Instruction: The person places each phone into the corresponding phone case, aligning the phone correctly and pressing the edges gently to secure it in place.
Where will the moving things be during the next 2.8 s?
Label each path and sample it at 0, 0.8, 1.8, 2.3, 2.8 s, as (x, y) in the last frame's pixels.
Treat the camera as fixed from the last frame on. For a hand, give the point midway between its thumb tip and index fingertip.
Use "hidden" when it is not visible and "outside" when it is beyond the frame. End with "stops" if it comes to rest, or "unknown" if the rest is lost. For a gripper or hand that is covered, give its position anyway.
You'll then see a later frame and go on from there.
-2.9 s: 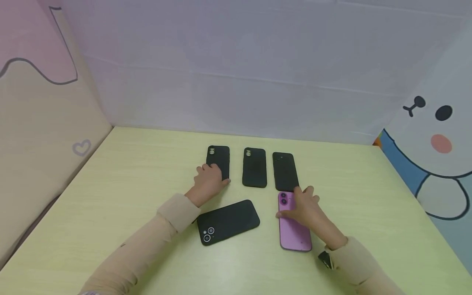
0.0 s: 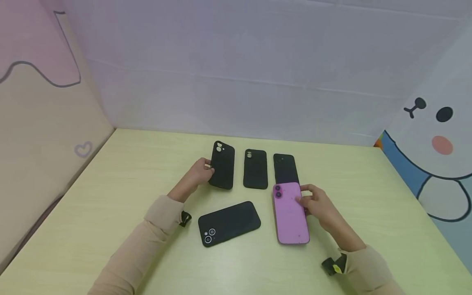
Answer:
black phone case: (223, 165) (227, 168) (238, 176) (242, 180) (243, 182)
pink phone: (291, 213) (287, 199) (276, 190) (272, 187) (269, 187)
left hand: (212, 166) (215, 171) (226, 181) (229, 187) (230, 188)
right hand: (297, 194) (297, 180) (287, 172) (283, 170) (279, 169)

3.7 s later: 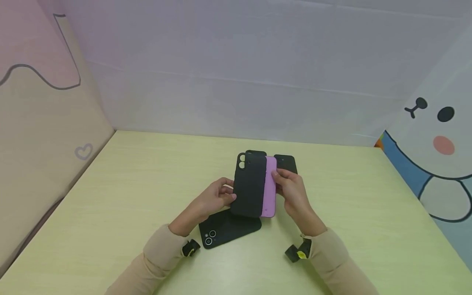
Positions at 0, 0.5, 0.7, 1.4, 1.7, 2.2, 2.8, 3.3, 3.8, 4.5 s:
pink phone: (269, 187) (270, 188) (270, 189) (269, 191) (269, 191) (254, 191) (255, 190) (256, 188) (255, 187) (253, 184)
left hand: (235, 191) (238, 193) (240, 194) (242, 195) (242, 196) (242, 196) (243, 197) (244, 203) (241, 199) (239, 199)

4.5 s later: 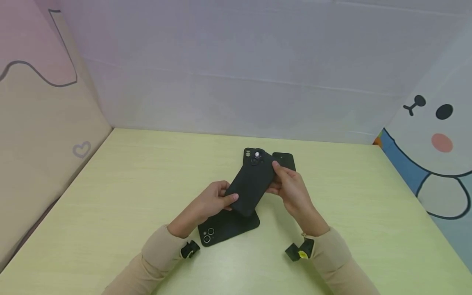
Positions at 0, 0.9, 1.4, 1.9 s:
left hand: (237, 197) (228, 183) (236, 187) (232, 186)

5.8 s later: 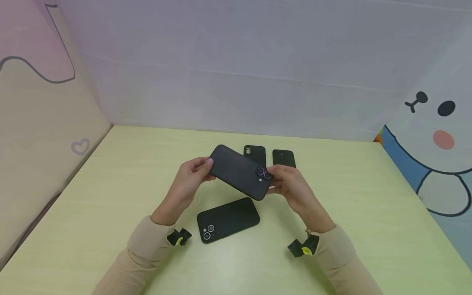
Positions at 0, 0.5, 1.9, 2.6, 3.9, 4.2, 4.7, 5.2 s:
black phone case: (240, 172) (237, 174) (241, 181) (247, 170) (247, 187) (244, 184) (240, 180) (239, 176)
pink phone: (240, 172) (237, 174) (241, 180) (247, 170) (248, 187) (244, 184) hidden hidden
left hand: (213, 161) (212, 159) (226, 171) (240, 189) (232, 192) (232, 186) (235, 188) (230, 188)
right hand: (265, 172) (258, 180) (255, 186) (259, 177) (270, 170) (266, 172) (262, 171) (259, 171)

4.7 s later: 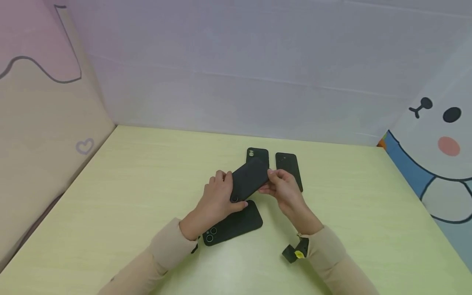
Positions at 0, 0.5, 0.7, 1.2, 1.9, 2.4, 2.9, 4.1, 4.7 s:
black phone case: (244, 183) (243, 179) (238, 179) (224, 177) (216, 180) (215, 181) stops
left hand: (238, 191) (234, 191) (231, 189) (220, 188) (214, 189) (213, 191) (212, 189) (242, 175) (253, 170)
right hand: (265, 173) (262, 174) (265, 173) (280, 168) (288, 172) (286, 178) (285, 178) (291, 176) (297, 175)

